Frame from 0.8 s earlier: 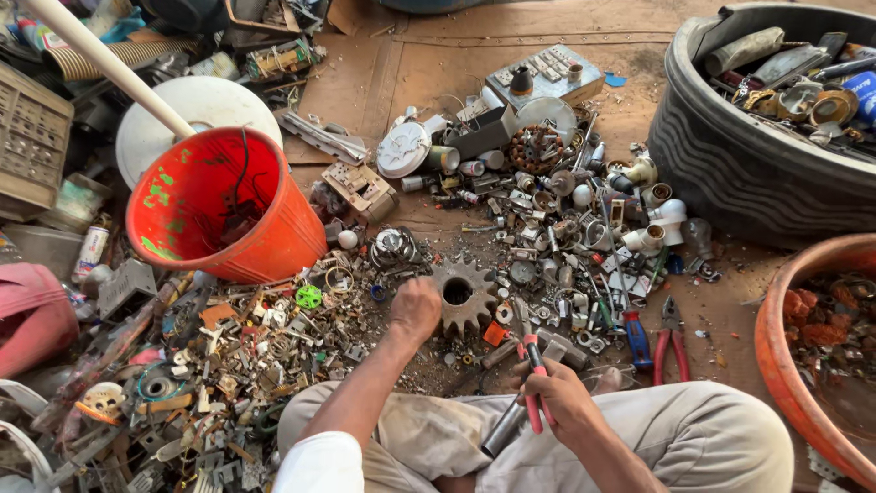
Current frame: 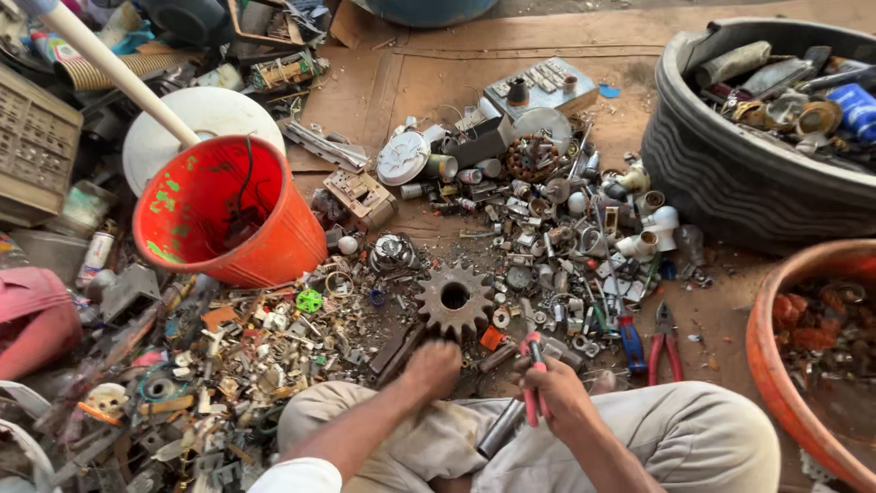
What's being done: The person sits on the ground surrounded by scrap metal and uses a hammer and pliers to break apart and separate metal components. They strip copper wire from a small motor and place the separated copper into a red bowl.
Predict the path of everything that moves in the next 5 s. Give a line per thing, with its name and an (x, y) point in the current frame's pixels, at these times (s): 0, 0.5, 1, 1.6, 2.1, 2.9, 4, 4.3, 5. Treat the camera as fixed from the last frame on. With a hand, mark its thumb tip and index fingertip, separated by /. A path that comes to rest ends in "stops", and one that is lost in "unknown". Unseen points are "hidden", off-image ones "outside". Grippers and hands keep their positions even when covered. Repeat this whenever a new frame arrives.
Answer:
pink-red handled cutting pliers: (534, 364) (527, 367) (521, 368) (521, 369) (521, 369) (517, 363) (506, 373) (512, 379) (515, 380)
small brass-coloured metal fitting: hidden (469, 344) (458, 348) (449, 350) (417, 347) (367, 255) (419, 334) (401, 379) (405, 450)
left hand: (445, 357)/(448, 356) (460, 345)/(473, 344) (450, 353)/(462, 341) (438, 351)/(452, 343) (408, 348)/(416, 342) (378, 253)/(372, 249) (415, 337)/(422, 323) (394, 387)/(406, 370) (393, 458)/(408, 446)
right hand: (526, 382)/(520, 366) (520, 387)/(513, 373) (516, 394)/(510, 379) (511, 394)/(509, 382) (512, 392)/(510, 380) (514, 395)/(507, 382) (501, 399)/(497, 388) (509, 404)/(502, 393) (512, 406)/(509, 399)

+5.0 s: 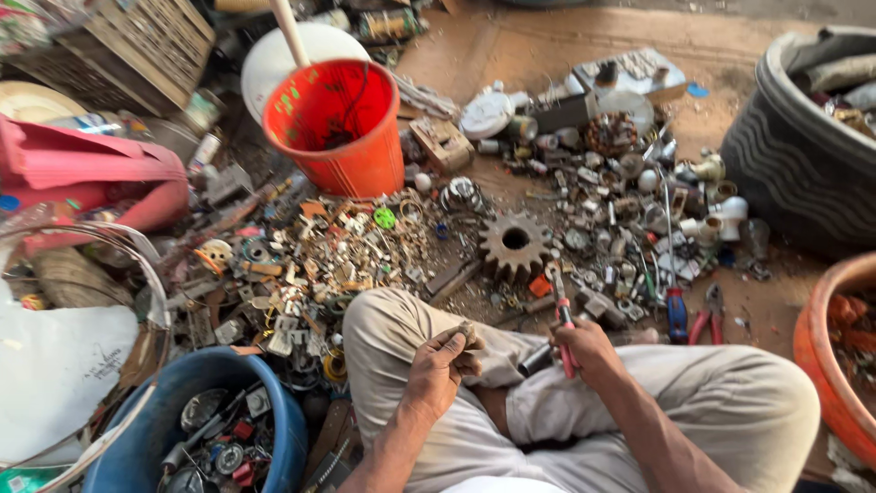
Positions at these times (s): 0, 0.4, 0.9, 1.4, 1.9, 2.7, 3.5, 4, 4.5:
pink-red handled cutting pliers: (563, 315) (558, 313) (561, 312) (584, 315) (563, 299) (551, 311) (552, 316) (553, 315) (547, 331)
small brass-coloured metal fitting: (468, 333) (486, 360) (477, 352) hidden hidden hidden hidden hidden hidden
dark metal motor part with wires: hidden hidden hidden hidden hidden (638, 253) (630, 240) (652, 239) (542, 300)
left hand: (458, 335)/(470, 332) (482, 365)/(493, 363) (478, 364)/(485, 354) (313, 371)/(293, 364) (542, 278)/(535, 260) (537, 271)/(531, 261) (535, 273)/(528, 264) (547, 274)/(548, 272) (530, 280)/(536, 291)
right hand: (557, 335)/(553, 331) (553, 335)/(549, 329) (555, 333)/(552, 327) (573, 323)/(570, 316) (564, 321)/(570, 314) (628, 251)/(643, 254) (654, 229)/(651, 238) (708, 231)/(688, 221) (562, 283)/(564, 278)

